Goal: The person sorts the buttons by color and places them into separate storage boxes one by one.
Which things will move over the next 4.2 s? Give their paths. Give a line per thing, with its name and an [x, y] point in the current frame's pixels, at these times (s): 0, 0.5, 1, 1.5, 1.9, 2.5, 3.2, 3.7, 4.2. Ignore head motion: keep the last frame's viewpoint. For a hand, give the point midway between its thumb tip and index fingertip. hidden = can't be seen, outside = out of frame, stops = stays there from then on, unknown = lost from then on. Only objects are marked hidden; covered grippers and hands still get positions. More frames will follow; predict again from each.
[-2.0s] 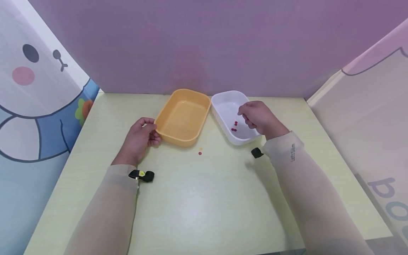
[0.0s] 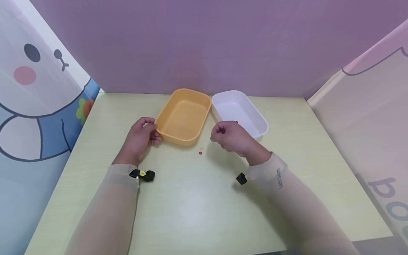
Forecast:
right hand: [212, 138] [205, 147] [202, 150] [200, 154] stops

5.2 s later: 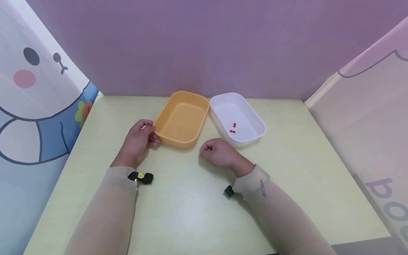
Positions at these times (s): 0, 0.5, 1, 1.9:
right hand: [200, 154] [203, 148] [211, 136] [227, 121]

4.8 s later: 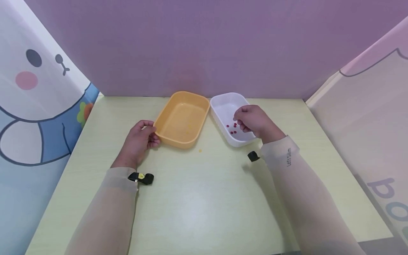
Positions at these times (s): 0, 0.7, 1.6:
right hand: [234, 118] [229, 123] [215, 136]

